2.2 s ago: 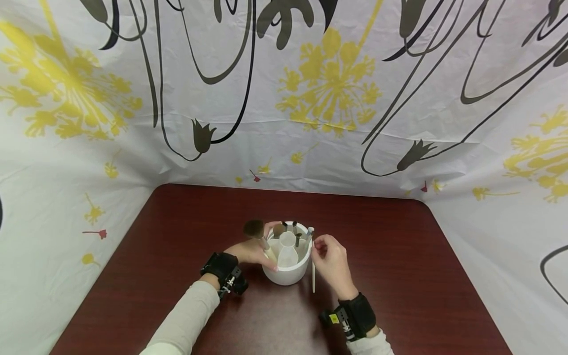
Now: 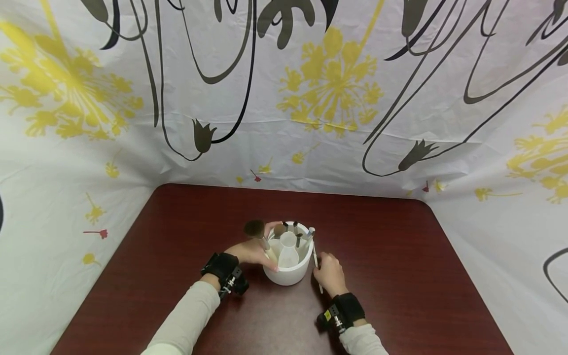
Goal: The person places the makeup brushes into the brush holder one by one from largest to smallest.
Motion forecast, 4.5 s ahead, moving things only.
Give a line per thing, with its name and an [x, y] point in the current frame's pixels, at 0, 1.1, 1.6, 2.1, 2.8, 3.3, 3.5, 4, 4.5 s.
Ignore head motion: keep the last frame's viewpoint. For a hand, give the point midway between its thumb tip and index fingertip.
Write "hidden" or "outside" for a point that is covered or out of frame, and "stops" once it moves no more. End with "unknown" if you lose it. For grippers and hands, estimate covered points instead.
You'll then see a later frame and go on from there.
thin white-handled makeup brush: [316, 263] [319, 261] [323, 256] [324, 248] [322, 243] [320, 244] [318, 245] [314, 244] [312, 245]
right hand: [320, 265] [324, 264] [328, 258] [328, 251] [327, 245] [325, 243] [324, 242] [321, 243] [318, 243]

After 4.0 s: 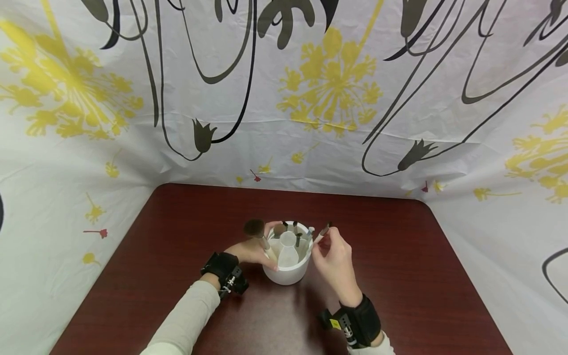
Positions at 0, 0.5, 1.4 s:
thin white-handled makeup brush: [315, 243] [312, 244] [305, 249]

